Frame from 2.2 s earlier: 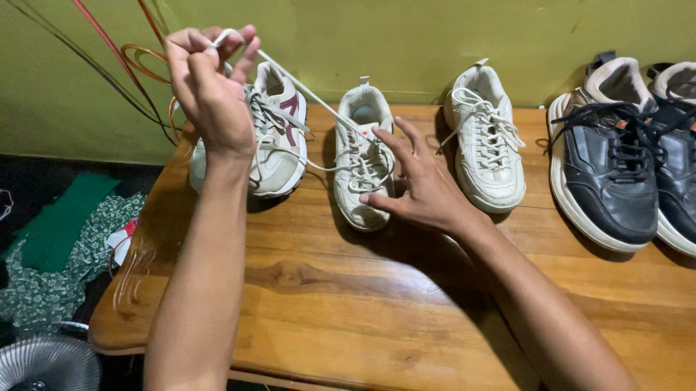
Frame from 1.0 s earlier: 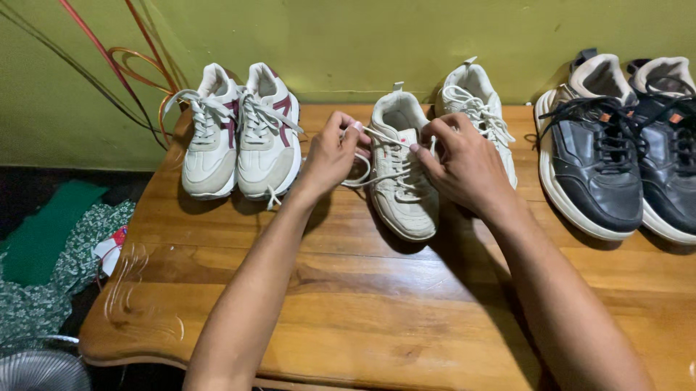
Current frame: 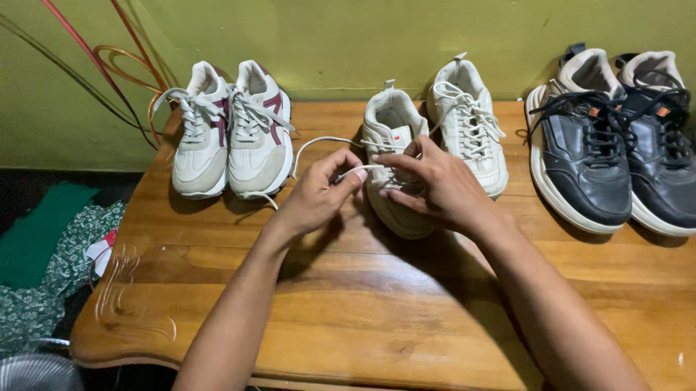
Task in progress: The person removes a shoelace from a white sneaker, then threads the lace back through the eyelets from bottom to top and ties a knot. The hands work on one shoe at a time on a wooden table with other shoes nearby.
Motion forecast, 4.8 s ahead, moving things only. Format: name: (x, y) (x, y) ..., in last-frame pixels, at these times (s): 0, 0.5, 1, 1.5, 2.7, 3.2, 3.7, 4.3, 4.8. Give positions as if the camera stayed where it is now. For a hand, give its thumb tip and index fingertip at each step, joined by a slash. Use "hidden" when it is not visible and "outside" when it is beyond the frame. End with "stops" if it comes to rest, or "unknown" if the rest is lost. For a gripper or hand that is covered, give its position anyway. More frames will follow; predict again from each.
white shoelace: (370, 165) (373, 134) (395, 166) (392, 179) (394, 169) (394, 167) (390, 156) (397, 159) (397, 157)
left hand: (366, 178)/(361, 180) (222, 131)/(233, 146) (387, 211)/(390, 197) (372, 200)/(371, 192) (381, 208)/(382, 202) (387, 200)/(387, 190) (382, 166)/(376, 160) (391, 160)/(385, 156) (392, 160)/(389, 156)
right hand: (389, 192)/(385, 165) (450, 142)/(444, 139) (400, 217)/(387, 166) (410, 201)/(409, 198) (400, 214)/(394, 197) (396, 193)/(404, 192) (408, 176)/(406, 154) (408, 170)/(403, 153) (404, 163)/(404, 151)

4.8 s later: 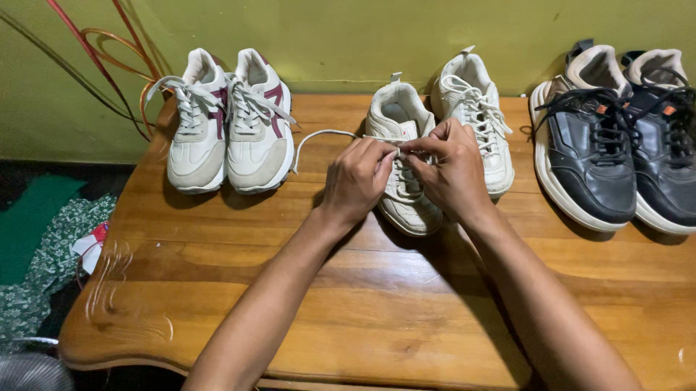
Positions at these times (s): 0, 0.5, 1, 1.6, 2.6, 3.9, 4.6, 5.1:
white shoelace: (398, 152) (397, 150) (399, 151) (398, 150) (428, 143) (426, 145) (430, 141) (421, 150)
left hand: (393, 155)/(390, 151) (393, 156)/(390, 150) (393, 157)/(392, 150) (392, 158)/(390, 147) (414, 212)/(394, 140) (394, 163)/(385, 121) (383, 160)/(377, 146) (392, 155)/(388, 134)
right hand: (406, 158)/(406, 146) (407, 158)/(408, 147) (405, 157)/(404, 144) (408, 151)/(410, 142) (642, 95)/(634, 96) (485, 148)/(497, 135) (561, 108)/(566, 105) (500, 124)/(500, 109)

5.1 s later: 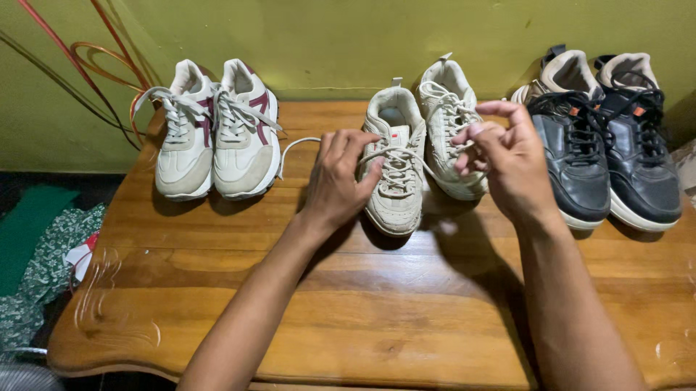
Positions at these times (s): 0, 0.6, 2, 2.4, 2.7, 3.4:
white shoelace: (405, 154) (400, 161) (398, 146) (406, 137) (400, 137) (395, 139)
left hand: (376, 159)/(372, 139) (391, 156)/(391, 145) (400, 136)/(391, 116) (397, 119)/(387, 105) (366, 122)/(358, 109) (387, 129)/(387, 123)
right hand: (479, 127)/(479, 113) (410, 174)/(424, 163) (405, 111)/(404, 102) (445, 119)/(449, 96) (430, 155)/(437, 121) (409, 130)/(405, 123)

